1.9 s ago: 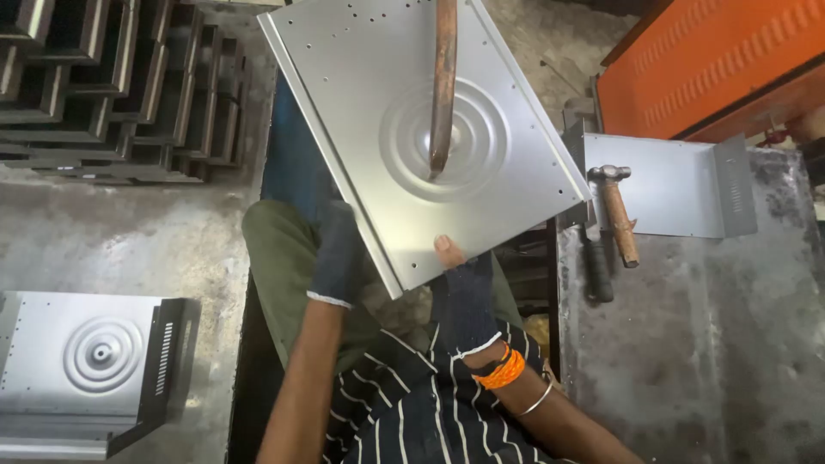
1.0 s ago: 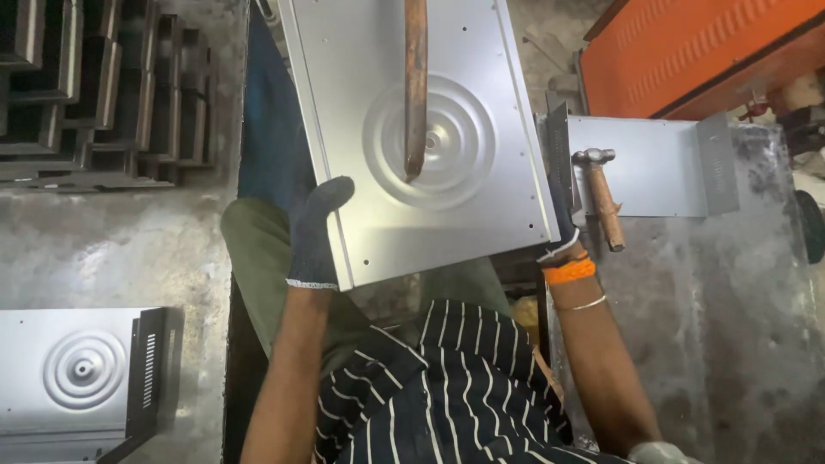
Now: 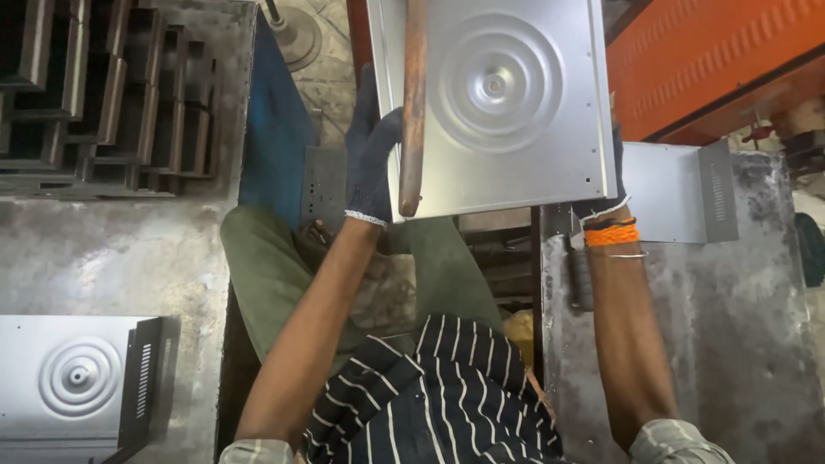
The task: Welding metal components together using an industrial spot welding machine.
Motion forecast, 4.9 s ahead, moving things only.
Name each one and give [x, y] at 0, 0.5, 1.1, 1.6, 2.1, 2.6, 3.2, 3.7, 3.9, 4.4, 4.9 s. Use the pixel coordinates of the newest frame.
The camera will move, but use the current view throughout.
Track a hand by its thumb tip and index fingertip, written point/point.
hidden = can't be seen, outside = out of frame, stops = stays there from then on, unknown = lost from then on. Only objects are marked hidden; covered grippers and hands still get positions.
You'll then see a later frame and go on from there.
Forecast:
steel chassis with embossed rings: [487, 75] [486, 85] [399, 128] [407, 129] [521, 129] [538, 122] [555, 115] [551, 118] [520, 118] [495, 114] [432, 112]
left hand: [398, 119]/[372, 70] [403, 135]/[375, 91] [412, 247]/[408, 231] [226, 173]/[229, 144] [387, 161]/[372, 119] [402, 162]/[381, 119] [467, 225]/[398, 128] [460, 227]/[392, 135] [424, 221]/[367, 133] [391, 216]/[343, 143] [340, 218]/[279, 144]
right hand: [615, 110]/[566, 98] [599, 112]/[556, 102] [536, 195]/[519, 167] [538, 182]/[524, 177] [654, 172]/[638, 160] [670, 157]/[653, 137] [686, 137]/[668, 110] [681, 139]/[665, 135] [653, 139]/[639, 123] [631, 137]/[612, 140] [558, 139]/[544, 138]

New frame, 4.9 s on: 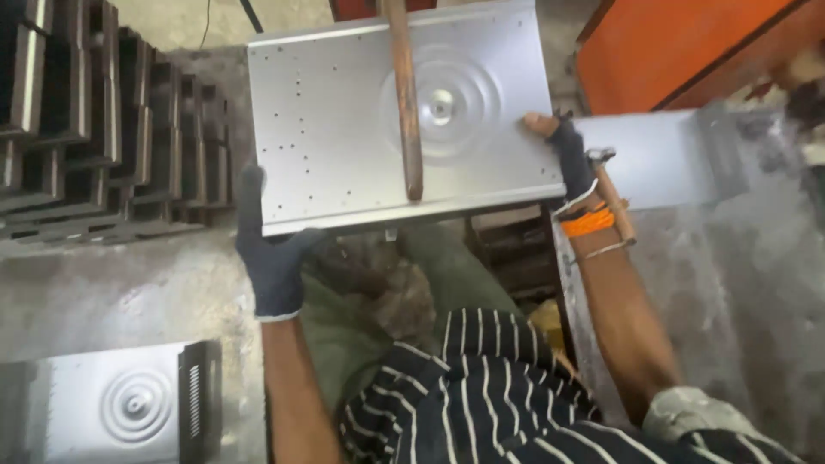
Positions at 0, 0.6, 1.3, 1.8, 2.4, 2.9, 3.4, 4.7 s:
steel chassis with embossed rings: [402, 119] [355, 132] [325, 125] [457, 137] [442, 172] [449, 195] [439, 183] [458, 191]
left hand: [327, 232]/[260, 170] [261, 228]/[225, 184] [221, 219]/[179, 167] [348, 197]/[357, 187] [357, 162]/[345, 154] [377, 141]/[374, 145] [350, 133]/[358, 138] [363, 138]/[372, 144]
right hand: [532, 126]/[519, 127] [489, 141]/[479, 136] [447, 141]/[441, 125] [570, 170]/[553, 161] [515, 184]/[483, 182] [437, 155]/[462, 164] [412, 134]/[448, 154] [432, 137]/[473, 159]

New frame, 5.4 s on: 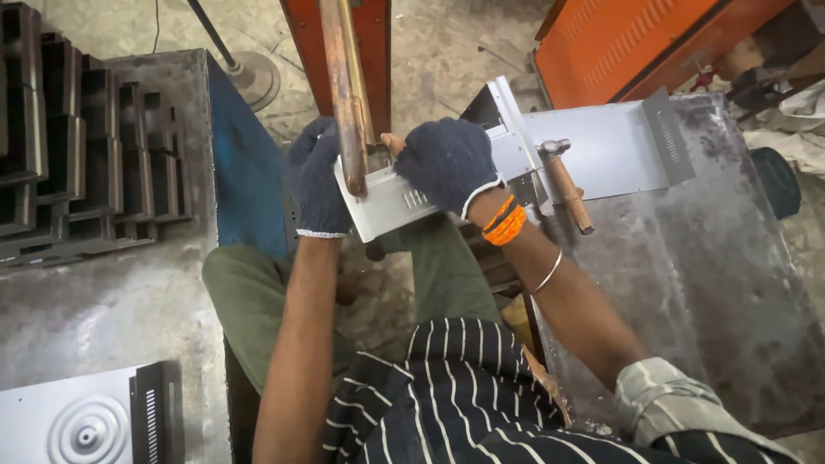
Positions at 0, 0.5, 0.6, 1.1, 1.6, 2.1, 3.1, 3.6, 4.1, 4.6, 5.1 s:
steel chassis with embossed rings: [438, 178] [439, 173] [441, 171] [442, 183] [451, 189] [471, 255] [305, 234] [301, 216] [299, 212] [306, 215] [306, 214]
left hand: [334, 133]/[345, 139] [337, 119]/[346, 129] [337, 118]/[347, 126] [339, 133]/[346, 135] [347, 149]/[355, 147] [277, 235]/[294, 220] [354, 176]/[321, 226] [345, 148]/[318, 188] [341, 151]/[322, 188] [340, 147]/[323, 195] [339, 149]/[321, 196]
right hand: [386, 141]/[424, 164] [383, 132]/[420, 149] [382, 128]/[412, 150] [384, 144]/[418, 160] [396, 160]/[428, 172] [443, 205]/[469, 236] [417, 163]/[408, 189] [417, 144]/[405, 166] [413, 140]/[420, 167] [414, 139]/[416, 164] [416, 141]/[423, 166]

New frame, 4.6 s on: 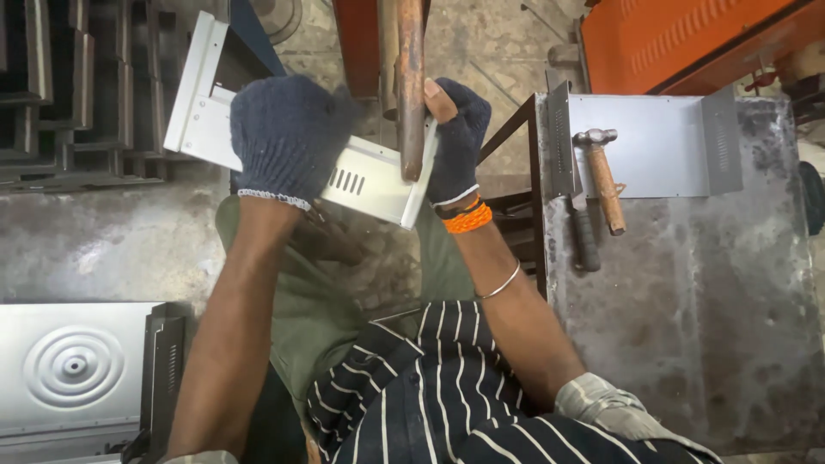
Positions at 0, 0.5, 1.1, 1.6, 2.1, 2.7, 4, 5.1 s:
steel chassis with embossed rings: [303, 155] [303, 153] [307, 154] [311, 144] [318, 136] [314, 129] [317, 165] [520, 350]
left hand: [347, 83]/[324, 136] [346, 85]/[322, 137] [347, 87]/[325, 138] [355, 78]/[325, 127] [353, 63]/[322, 117] [354, 58]/[328, 90] [356, 95]/[333, 150] [560, 280]/[520, 324]
right hand: [430, 86]/[429, 116] [432, 88]/[436, 118] [436, 89]/[432, 117] [441, 76]/[417, 90] [457, 54]/[431, 88] [453, 50]/[441, 79] [451, 97]/[442, 113] [687, 190]/[648, 210]

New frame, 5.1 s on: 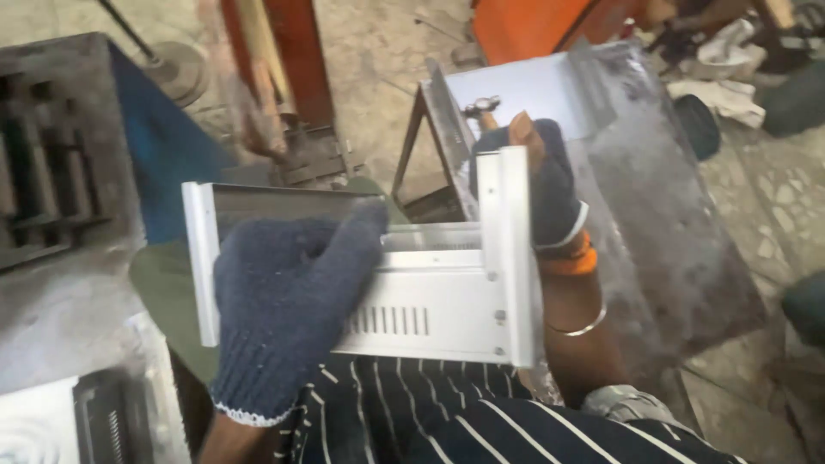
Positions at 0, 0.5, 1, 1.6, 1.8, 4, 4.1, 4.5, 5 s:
steel chassis with embossed rings: [367, 284] [616, 291] [690, 237] [675, 210] [642, 228] stops
steel chassis with embossed rings: [45, 425] hidden hidden hidden hidden [181, 418] [187, 404] [345, 268] [402, 200]
left hand: [373, 207]/[367, 262] [636, 265]/[615, 261] [586, 248]/[584, 245] [495, 214]/[485, 224] [433, 198]/[424, 202] unknown
right hand: [527, 113]/[504, 141] [805, 202]/[771, 264] [609, 191]/[640, 212] [584, 162]/[598, 155] [474, 173]/[480, 167] [283, 311]/[269, 300] [292, 315]/[272, 295] [415, 276]/[385, 245] [485, 223]/[454, 205]

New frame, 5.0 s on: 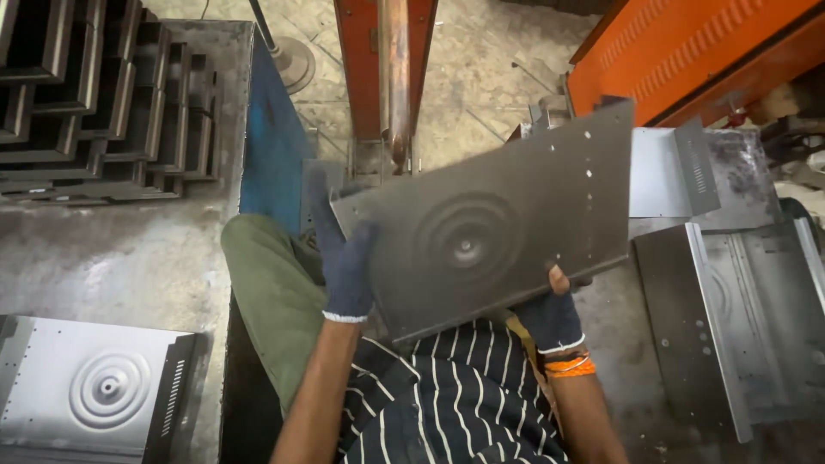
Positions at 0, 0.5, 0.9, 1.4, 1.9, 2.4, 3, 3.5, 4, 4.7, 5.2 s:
steel chassis with embossed rings: [496, 226] [445, 126] [417, 110] [395, 102] [381, 106] [384, 119] [394, 128] [384, 127] [379, 125] [368, 123] [370, 127]
narrow flanged steel side panel: hidden hidden hidden hidden hidden hidden outside [26, 100] outside [141, 238] [275, 262]
left hand: [362, 210]/[328, 175] [323, 158]/[318, 161] [358, 214]/[359, 211] [377, 236]/[382, 231] [389, 244]/[394, 235] [119, 122]/[84, 101] [86, 104]/[70, 100] [155, 151]/[155, 147] [82, 263]/[1, 265] [128, 261]/[167, 260] [219, 242]/[241, 237]
right hand: [561, 268]/[528, 242] [551, 111]/[518, 98] [509, 88]/[480, 94] [539, 197]/[502, 175] [414, 229]/[399, 217] [404, 232]/[391, 222] [409, 235]/[391, 226] [406, 230]/[397, 221] [406, 226]/[399, 211] stops

